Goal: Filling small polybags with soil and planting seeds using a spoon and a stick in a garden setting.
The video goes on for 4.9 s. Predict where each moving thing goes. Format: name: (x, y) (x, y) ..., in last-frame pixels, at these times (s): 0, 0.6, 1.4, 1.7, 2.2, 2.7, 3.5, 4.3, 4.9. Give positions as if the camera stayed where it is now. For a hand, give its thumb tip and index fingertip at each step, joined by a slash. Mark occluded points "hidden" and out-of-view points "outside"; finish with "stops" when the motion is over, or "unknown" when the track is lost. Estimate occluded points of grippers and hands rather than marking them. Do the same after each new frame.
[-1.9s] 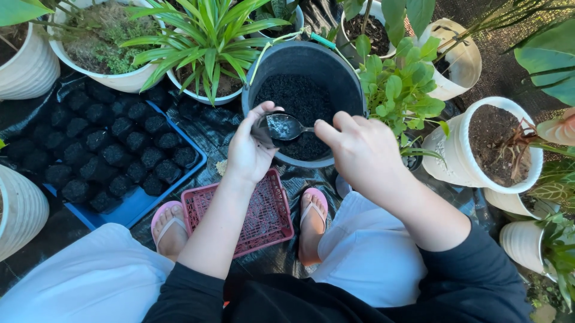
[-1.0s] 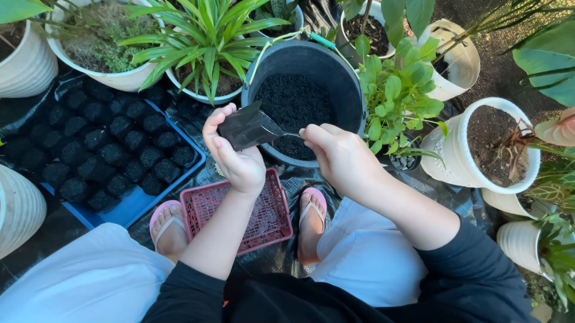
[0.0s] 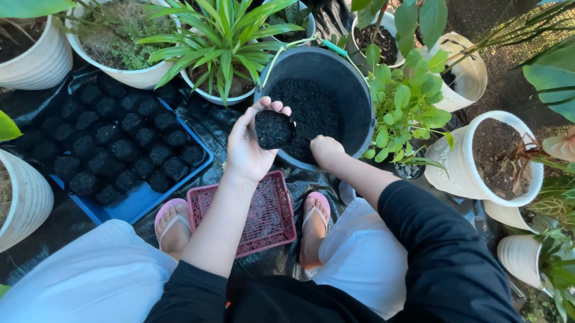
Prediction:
small black soil-filled polybag: (273, 129) (256, 112) (306, 109) (300, 109) (213, 117) (115, 160) (137, 164) stops
left hand: (249, 108)/(267, 98) (238, 109)/(249, 95) (277, 111)/(283, 90) (301, 159)/(298, 84) (203, 158)/(198, 109) (113, 179)/(96, 149) (131, 172)/(125, 153) (134, 176)/(125, 154) (63, 130)/(61, 127)
right hand: (322, 149)/(318, 150) (310, 128)/(310, 115) (301, 146)/(334, 69) (298, 150)/(324, 72) (248, 167)/(238, 79) (283, 160)/(276, 82) (308, 165)/(295, 84) (315, 164)/(306, 86) (320, 153)/(314, 77)

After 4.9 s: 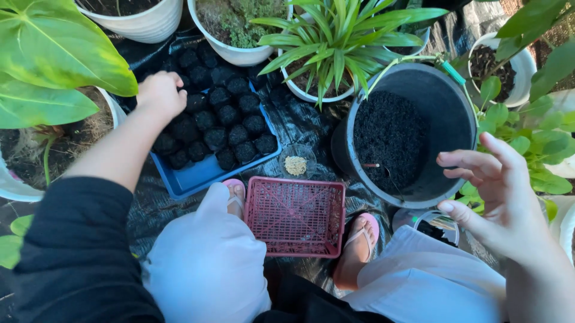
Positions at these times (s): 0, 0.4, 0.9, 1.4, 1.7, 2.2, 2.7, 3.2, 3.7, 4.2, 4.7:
small black soil-filled polybag: hidden hidden hidden hidden hidden hidden hidden (439, 147) (466, 141) (430, 121) (406, 133)
left hand: (180, 94)/(178, 90) (199, 56)/(199, 57) (219, 74)/(210, 76) (228, 79)/(209, 79) (232, 85)/(211, 77) (231, 88)/(208, 72) (269, 135)/(251, 82) (418, 214)/(449, 143) (460, 121)/(444, 123) (426, 77)/(434, 108) (403, 93)/(406, 123)
right hand: (445, 213)/(483, 134) (451, 189)/(478, 120) (445, 171)/(465, 108) (449, 173)/(468, 110) (448, 174)/(467, 110) (446, 181)/(465, 115) (404, 173)/(415, 118) (408, 163)/(427, 130) (427, 155)/(454, 134) (390, 161)/(442, 80) (437, 118)/(431, 117)

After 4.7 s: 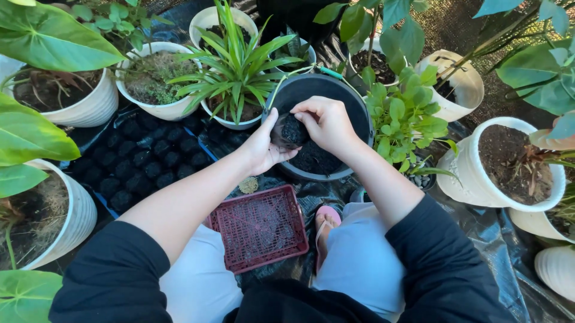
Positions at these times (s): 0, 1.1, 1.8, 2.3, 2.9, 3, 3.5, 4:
metal spoon: hidden hidden (324, 142) (321, 130) (296, 121) (300, 123) (311, 124) (309, 116)
small black soil-filled polybag: (289, 131) (271, 125) (283, 129) (281, 124) stops
left hand: (274, 104)/(294, 125) (256, 104)/(268, 116) (271, 106)/(282, 114) (267, 102)/(273, 112) (266, 102)/(268, 113) (267, 102)/(267, 113) (267, 103)/(269, 113) (266, 102)/(272, 110)
right hand: (299, 112)/(292, 112) (308, 171)/(315, 167) (340, 141)/(337, 139) (351, 137)/(342, 137) (328, 126)/(313, 126) (332, 126)/(317, 126) (343, 124)/(327, 125) (343, 124)/(326, 121)

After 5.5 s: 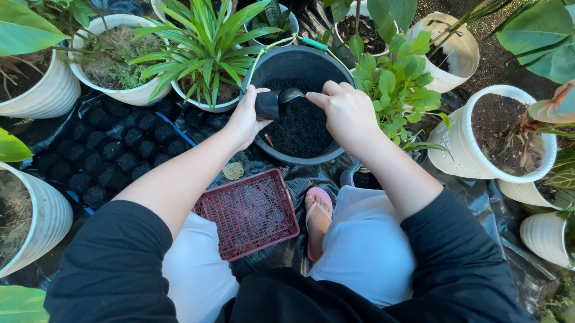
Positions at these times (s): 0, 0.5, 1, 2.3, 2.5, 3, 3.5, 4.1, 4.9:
metal spoon: (295, 95) (296, 106) (298, 104) (308, 108) (311, 107) (302, 100) (287, 88) (266, 92) (287, 103)
small black soil-filled polybag: (270, 105) (270, 106) (270, 106) (256, 99) (256, 98) (258, 98) (241, 105) (256, 107) (260, 100)
left hand: (252, 83)/(271, 87) (252, 83)/(270, 87) (251, 84)/(269, 88) (237, 80)/(257, 82) (236, 77)/(252, 84) (238, 74)/(251, 87) (214, 90)/(228, 97) (235, 85)/(250, 92) (241, 82)/(264, 80)
right hand: (331, 100)/(313, 98) (327, 105)/(310, 106) (328, 103)/(311, 104) (327, 104)/(327, 109) (330, 110)/(330, 113) (343, 125)/(343, 134) (331, 97)/(318, 90) (308, 103)/(289, 96) (321, 103)/(302, 104)

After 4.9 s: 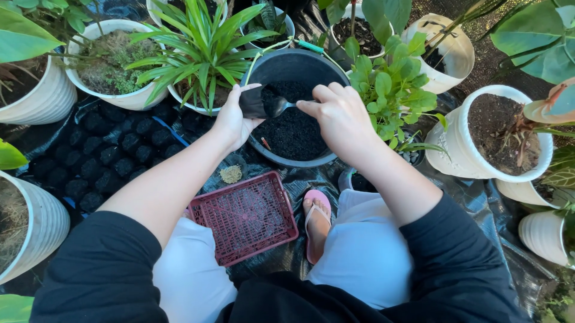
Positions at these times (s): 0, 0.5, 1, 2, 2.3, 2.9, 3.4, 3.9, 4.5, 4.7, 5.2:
metal spoon: (285, 105) (286, 100) (291, 101) (327, 142) (329, 141) (260, 117) (247, 110) (249, 117) (252, 132) (253, 141) (256, 145)
small black soil-filled polybag: (258, 102) (261, 102) (263, 101) (243, 99) (243, 103) (234, 114) (231, 114) (234, 112) (244, 138) (246, 144) (251, 148)
left hand: (239, 84)/(262, 82) (242, 86)/(263, 84) (239, 82)/(259, 80) (215, 84)/(237, 87) (215, 86)/(234, 95) (211, 98)/(227, 102) (208, 97)/(230, 95) (210, 96)/(231, 94) (231, 111)/(252, 117) (238, 116)/(256, 125) (243, 122)/(260, 132)
right hand: (318, 105)/(300, 105) (318, 99)/(303, 101) (315, 99)/(304, 101) (339, 133)/(339, 141) (341, 131)/(342, 139) (301, 124)/(292, 122) (286, 124)/(278, 122) (290, 124)/(279, 127) (288, 123)/(278, 128) (290, 124)/(284, 131) (280, 130)/(279, 137)

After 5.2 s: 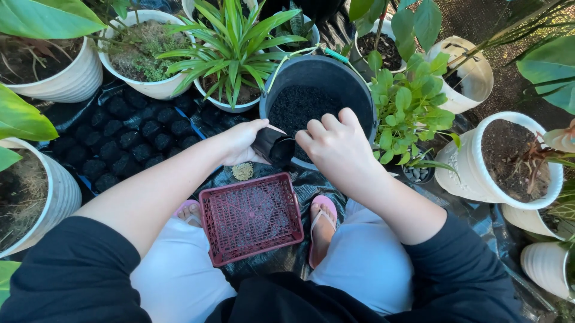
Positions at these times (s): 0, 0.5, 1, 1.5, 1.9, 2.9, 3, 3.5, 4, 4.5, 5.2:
metal spoon: (286, 144) (283, 140) (284, 131) (284, 112) (288, 118) (285, 115) (290, 120) (282, 141) (284, 130) (320, 130) hidden
small black soil-filled polybag: (273, 146) (272, 140) (268, 126) (264, 108) (262, 101) (259, 113) (269, 123) (273, 137) (266, 127) (228, 126) (229, 129)
left hand: (269, 120)/(283, 131) (269, 113)/(285, 125) (250, 96)/(275, 109) (243, 88)/(267, 83) (236, 86)/(256, 78) (245, 90)/(270, 89) (254, 98)/(278, 100) (267, 109)/(292, 119) (255, 102)/(280, 106) (213, 104)/(238, 101) (211, 104)/(241, 102)
right hand: (311, 131)/(309, 138) (316, 130)/(304, 131) (325, 128)/(310, 126) (313, 127)/(313, 132) (307, 127)/(304, 131) (329, 127)/(323, 134) (337, 129)/(330, 136) (335, 138)/(316, 141) (334, 138)/(323, 142) (341, 130)/(337, 135) (328, 154)/(326, 156)

